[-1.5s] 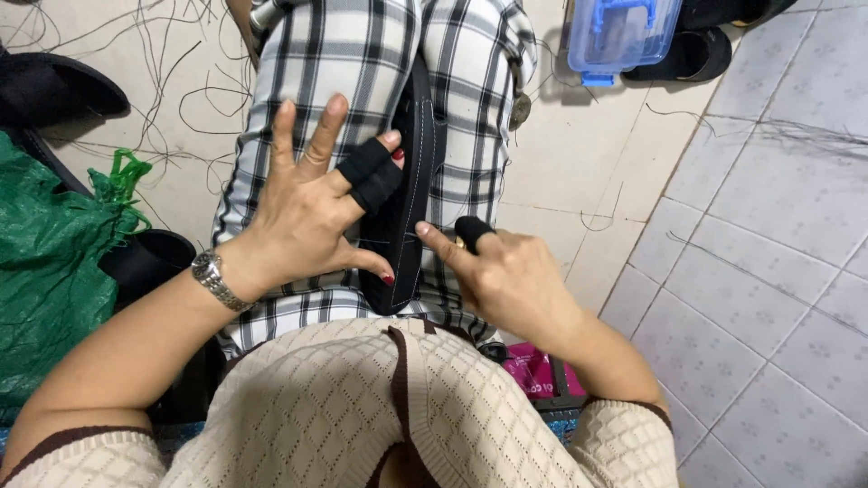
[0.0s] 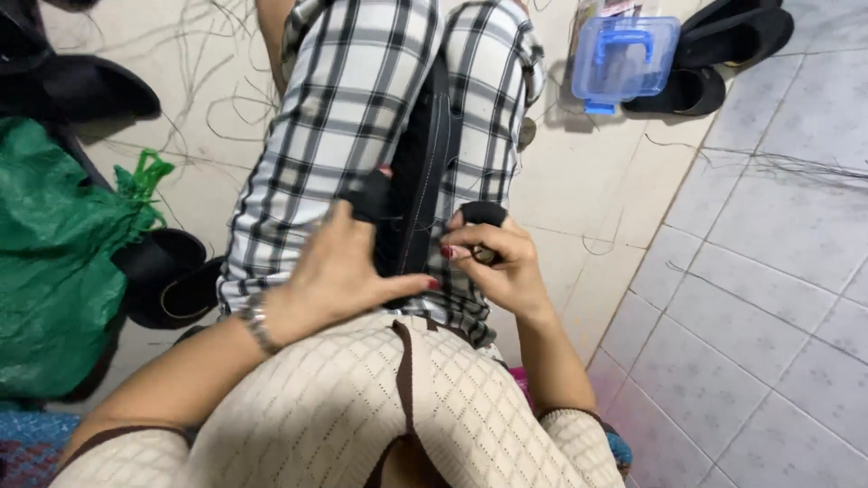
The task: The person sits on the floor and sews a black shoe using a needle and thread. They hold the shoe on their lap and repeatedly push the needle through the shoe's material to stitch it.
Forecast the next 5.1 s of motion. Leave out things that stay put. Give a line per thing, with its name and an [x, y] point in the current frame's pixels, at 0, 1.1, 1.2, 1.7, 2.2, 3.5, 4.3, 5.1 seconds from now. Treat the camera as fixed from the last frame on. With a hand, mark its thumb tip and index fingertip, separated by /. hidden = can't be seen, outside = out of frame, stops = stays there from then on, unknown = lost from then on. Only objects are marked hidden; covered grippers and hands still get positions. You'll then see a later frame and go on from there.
sewing awl with brass handle: [481, 252] [713, 225] [633, 232] [512, 199] [487, 230] [451, 217] [444, 210] [433, 202]
dark sewing thread: [437, 230] [533, 216] [463, 216] [424, 213] [403, 218] [391, 214] [385, 205] [390, 199]
left hand: [435, 280]/[379, 189] [187, 157]/[160, 175] [254, 179]/[227, 204] [373, 229]/[342, 221] [186, 149]/[132, 163] [368, 249]/[363, 248] [361, 216]/[360, 208] [378, 216]/[379, 194]
right hand: [446, 248]/[445, 241] [690, 207]/[730, 180] [614, 224]/[636, 187] [482, 192]/[474, 200] [485, 231]/[469, 200] [448, 223]/[452, 215] [447, 221]/[431, 202] [444, 213]/[431, 197]

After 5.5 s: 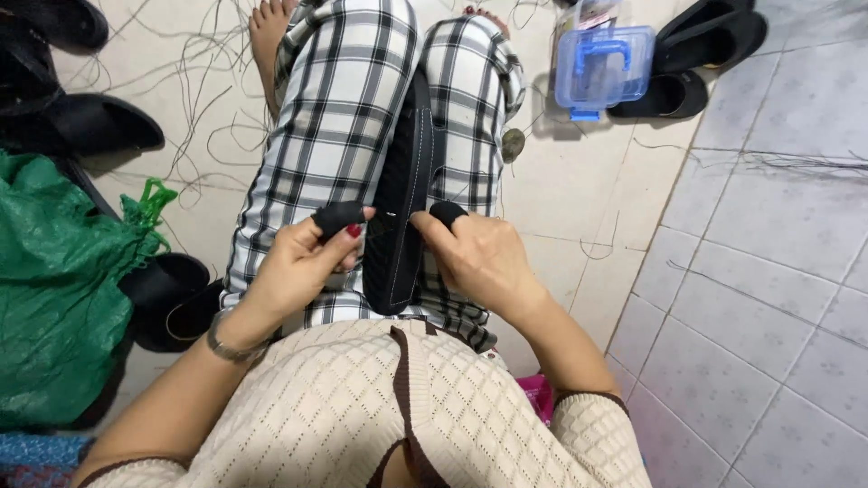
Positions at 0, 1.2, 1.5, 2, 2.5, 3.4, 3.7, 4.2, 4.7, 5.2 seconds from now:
black shoe with white stitching: [406, 192] [420, 179] [421, 176] [421, 176] [421, 176] [420, 181] [412, 181] [415, 182] [413, 180] [411, 194]
sewing awl with brass handle: [431, 222] [472, 249] [472, 247] [712, 236] [515, 203] [471, 221] [465, 220] [451, 211] [441, 210] [508, 255]
dark sewing thread: [382, 214] [433, 221] [432, 213] [536, 208] [432, 213] [404, 216] [404, 216] [404, 216] [393, 208] [453, 231]
left hand: [359, 233]/[372, 220] [405, 249]/[397, 188] [388, 219]/[388, 199] [226, 175]/[209, 162] [401, 238]/[383, 221] [401, 262]/[412, 135] [402, 259]/[417, 146] [411, 250]/[402, 160] [371, 237]/[383, 217] [410, 250]/[395, 209]
right hand: [434, 232]/[417, 215] [477, 245]/[461, 224] [467, 235]/[455, 200] [690, 211]/[716, 186] [488, 210]/[483, 217] [469, 230]/[442, 202] [467, 241]/[435, 199] [450, 221]/[439, 197] [447, 222]/[404, 186] [515, 271]/[476, 234]

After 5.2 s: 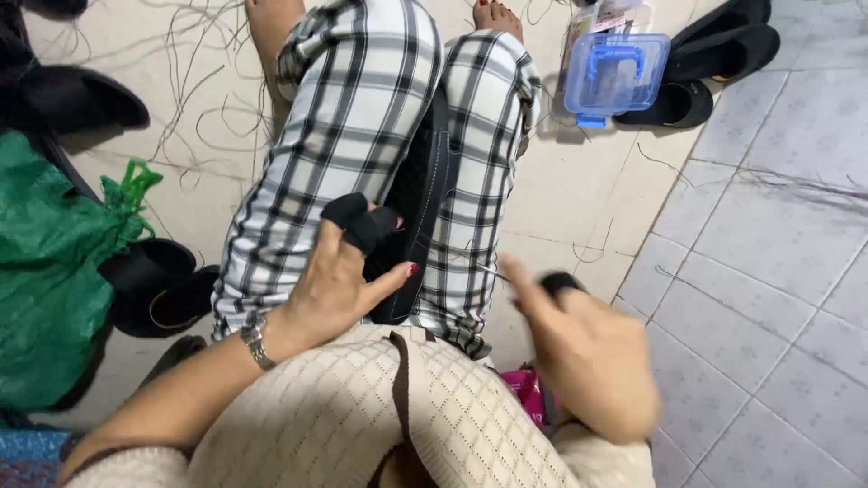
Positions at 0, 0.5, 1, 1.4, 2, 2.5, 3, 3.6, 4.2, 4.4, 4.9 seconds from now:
sewing awl with brass handle: [515, 281] [508, 256] [483, 257] [730, 240] [530, 219] [549, 221] [477, 231] [464, 241] [452, 222] [458, 223] [521, 290]
dark sewing thread: [461, 252] [444, 237] [443, 240] [486, 227] [440, 228] [417, 226] [413, 224] [413, 224] [388, 233] [405, 220] [455, 247]
left hand: [412, 262]/[400, 219] [417, 275]/[403, 195] [420, 272]/[403, 192] [196, 131]/[163, 130] [392, 234]/[390, 199] [198, 160]/[204, 170] [394, 264]/[422, 136] [403, 265]/[431, 162] [359, 249]/[377, 224] [391, 240]/[393, 212] [397, 266]/[378, 199]
right hand: [521, 297]/[484, 257] [473, 279]/[465, 277] [481, 265]/[471, 254] [705, 213]/[736, 191] [494, 226]/[492, 230] [532, 202]/[531, 173] [471, 236]/[447, 213] [468, 250]/[441, 215] [456, 232]/[405, 192] [449, 234]/[433, 192] [489, 288]/[491, 245]

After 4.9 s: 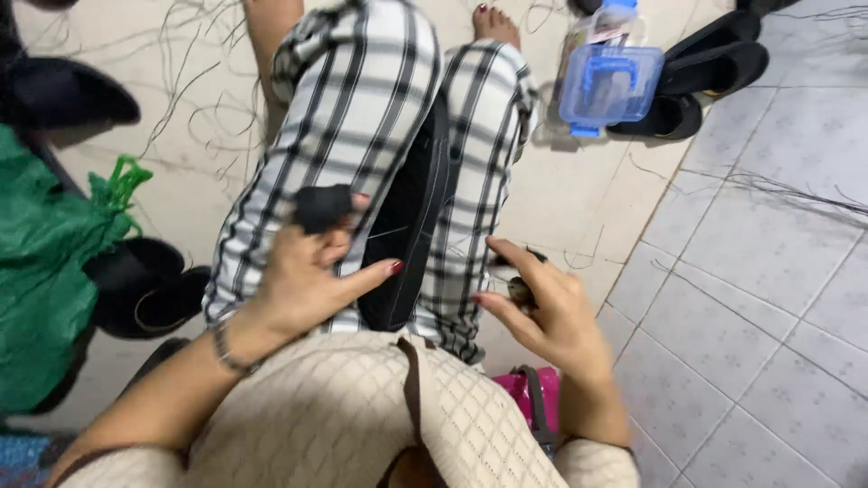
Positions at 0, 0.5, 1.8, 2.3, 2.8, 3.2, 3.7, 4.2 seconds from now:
sewing awl with brass handle: [515, 287] [494, 269] [500, 203] [452, 159] [586, 205] [467, 248] [467, 244] [447, 246]
dark sewing thread: [450, 247] [441, 241] [419, 242] [412, 241] [405, 241] stops
left hand: [394, 266]/[374, 201] [412, 267]/[403, 197] [365, 310]/[327, 332] unknown
right hand: [484, 287]/[485, 244] [482, 274]/[467, 267] [466, 188]/[463, 198] [423, 149]/[431, 109] [559, 217]/[588, 187] [469, 265]/[438, 232] [466, 269]/[431, 223] [446, 253]/[440, 221]

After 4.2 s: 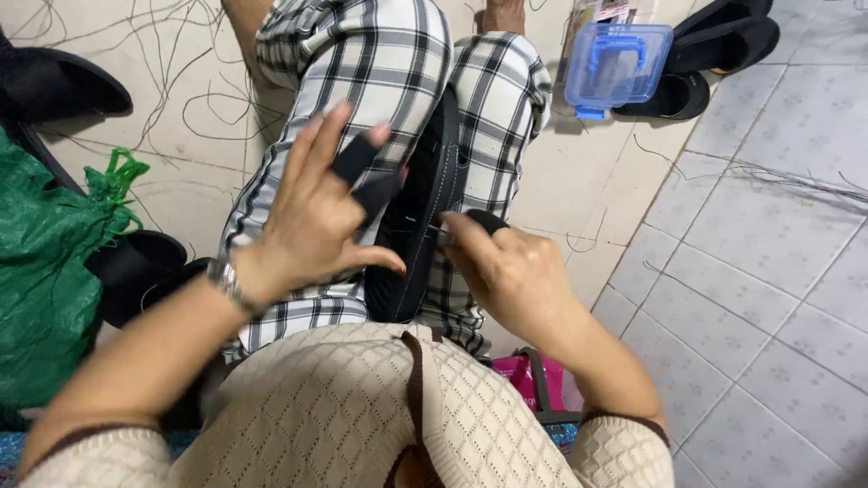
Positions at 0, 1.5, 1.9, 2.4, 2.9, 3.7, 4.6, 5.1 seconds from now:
sewing awl with brass handle: [458, 236] [505, 279] [536, 263] [637, 278] [517, 263] [480, 234] [457, 217] [450, 220]
dark sewing thread: [410, 233] [452, 244] [450, 241] [522, 230] [437, 237] [392, 225] [403, 217] [405, 212]
left hand: [410, 261]/[401, 178] [400, 266]/[383, 252] [415, 271]/[397, 182] [283, 176]/[264, 154] [371, 312]/[409, 292] [264, 150]/[188, 172] [416, 244]/[433, 143] [391, 226]/[396, 202]
right hand: [456, 243]/[452, 210] [516, 298]/[490, 254] [499, 285]/[492, 283] [630, 237]/[626, 223] [467, 269]/[467, 267] [478, 245]/[455, 214] [468, 232]/[438, 198] [459, 229]/[449, 219]

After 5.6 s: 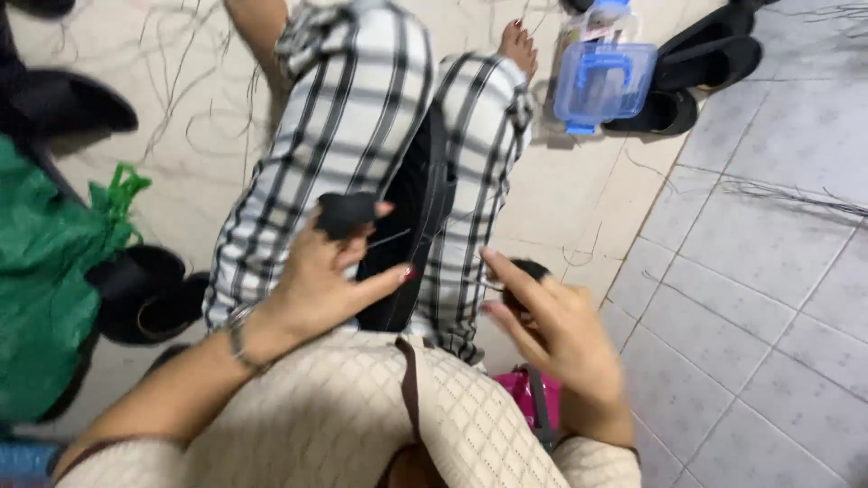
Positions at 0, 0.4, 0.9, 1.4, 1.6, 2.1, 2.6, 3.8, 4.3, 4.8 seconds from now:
sewing awl with brass handle: [510, 296] [506, 288] [677, 256] [531, 232] [515, 205] [475, 245] [477, 239] [513, 271] [542, 275] [553, 269]
dark sewing thread: [434, 239] [443, 248] [521, 235] [439, 235] [444, 230] [399, 233] [399, 233] [450, 239] [451, 244] [463, 230]
left hand: [402, 276]/[386, 210] [418, 281]/[406, 199] [188, 168]/[149, 177] [391, 254]/[413, 193] [390, 302]/[344, 317] [345, 225]/[325, 118] [406, 258]/[424, 164] [417, 263]/[390, 212] [417, 273]/[401, 191] [299, 189]/[251, 168]
right hand: [497, 306]/[485, 261] [479, 290]/[482, 291] [678, 227]/[706, 204] [505, 245]/[499, 245] [480, 193]/[484, 199] [471, 252]/[450, 223] [483, 244]/[443, 207] [521, 285]/[490, 250] [500, 288]/[509, 265] [546, 227]/[547, 229]

